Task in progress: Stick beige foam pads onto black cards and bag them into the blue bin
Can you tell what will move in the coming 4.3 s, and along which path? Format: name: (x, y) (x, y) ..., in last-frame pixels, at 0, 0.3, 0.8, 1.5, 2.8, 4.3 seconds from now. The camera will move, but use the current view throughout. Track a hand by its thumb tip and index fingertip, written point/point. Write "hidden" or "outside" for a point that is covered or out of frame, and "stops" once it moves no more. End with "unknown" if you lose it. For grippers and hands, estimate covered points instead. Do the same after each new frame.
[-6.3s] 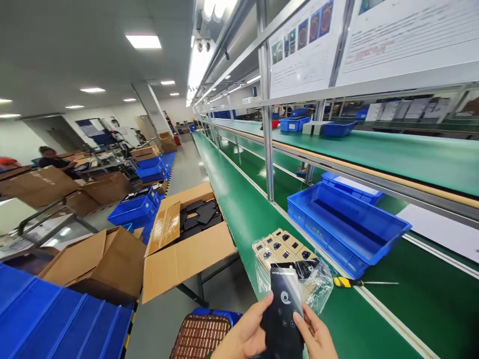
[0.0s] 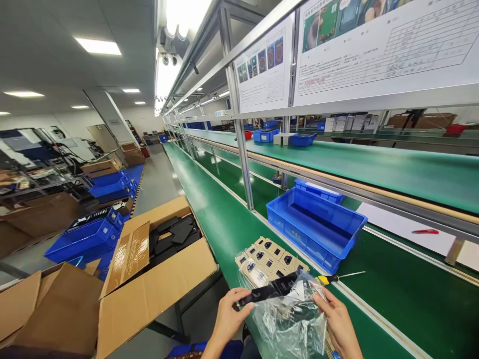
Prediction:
second stack of black cards with beige backing: (268, 291) (251, 305) (266, 316) (214, 290) (229, 282) (297, 311)
crumpled clear plastic bag: (292, 319) (289, 319) (290, 300) (340, 268) (321, 233) (321, 233)
left hand: (252, 301)/(252, 293) (248, 294)/(249, 304) (251, 294)/(255, 312) (208, 279)/(210, 279) (220, 281)/(226, 270) (285, 354)/(298, 343)
right hand: (312, 290)/(310, 284) (319, 286)/(305, 282) (285, 297)/(287, 303) (355, 266)/(350, 261) (316, 286)/(301, 270) (317, 297)/(290, 298)

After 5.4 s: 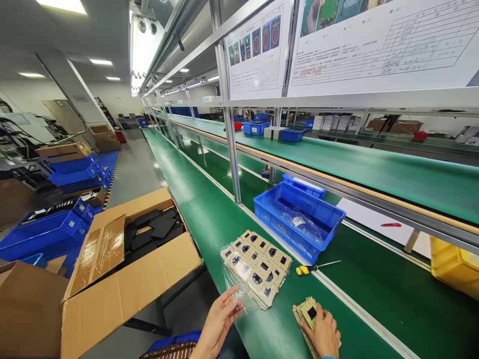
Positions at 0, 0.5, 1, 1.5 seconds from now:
clear plastic wrapper: (241, 291) (255, 300) (308, 230) (308, 226)
left hand: (238, 296)/(239, 288) (254, 300)/(252, 291) (248, 295)/(249, 283) (257, 297)/(256, 271)
right hand: (305, 318)/(319, 305) (261, 292)/(256, 297) (309, 222)/(322, 224) (312, 216)/(316, 217)

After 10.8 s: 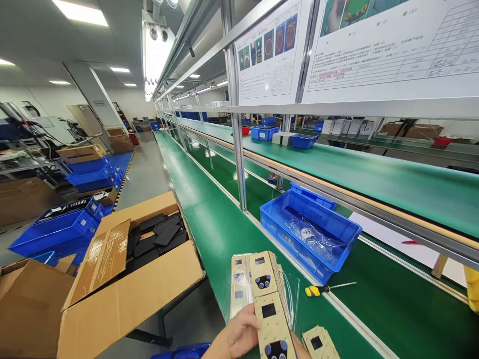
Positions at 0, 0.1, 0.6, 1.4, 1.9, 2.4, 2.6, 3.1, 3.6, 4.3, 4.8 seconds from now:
bundle of beige-backed card sheets: (268, 304) (266, 305) (253, 302) (239, 306) (248, 301) (260, 311) (245, 304) (247, 302) (272, 302) (255, 320) (299, 332)
clear plastic sleeve: hidden hidden hidden hidden hidden hidden hidden hidden hidden (239, 280) (245, 296)
left hand: (262, 326)/(273, 303) (258, 309)/(267, 300) (220, 315)/(243, 300) (226, 297)/(235, 290) (234, 290)/(242, 279) (257, 309)/(264, 303) (245, 296)/(252, 291) (245, 288)/(251, 280) (262, 328)/(264, 303) (246, 292)/(256, 288) (241, 294)/(245, 286)
right hand: (281, 322)/(275, 319) (280, 322)/(273, 315) (293, 317)/(288, 294) (315, 287)/(297, 279) unknown

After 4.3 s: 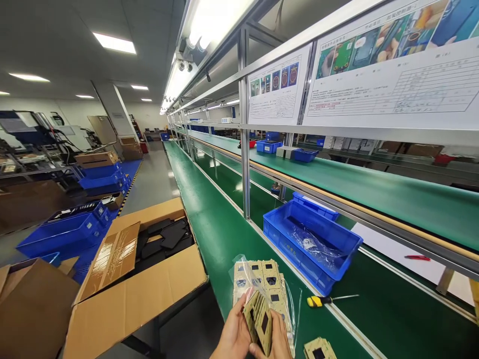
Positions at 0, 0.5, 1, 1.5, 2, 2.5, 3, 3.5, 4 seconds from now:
bundle of beige-backed card sheets: (259, 320) (301, 338) (328, 358) hidden hidden hidden hidden hidden hidden
clear plastic sleeve: (244, 282) (249, 299) (233, 278) (299, 238) (298, 235) hidden hidden hidden hidden
clear plastic film: hidden hidden hidden (254, 296) (254, 296) (254, 298) (259, 296) (292, 269) (328, 238)
beige-backed card sheet: (266, 284) (266, 284) (266, 284) (266, 284) (266, 284) (266, 284) (266, 284) (262, 288) (261, 269)
left hand: (250, 292)/(259, 290) (245, 295)/(249, 289) (241, 287)/(246, 285) (237, 284)/(239, 270) (238, 274)/(243, 277) (244, 266)/(249, 264) (244, 280)/(243, 260) (243, 277)/(244, 265) (247, 258)/(247, 259)
right hand: (251, 343)/(264, 309) (295, 333)/(293, 326) (293, 342)/(301, 325) (308, 234)/(321, 239) (257, 278)/(259, 281) (247, 293)/(247, 287) (256, 284)/(252, 279) unknown

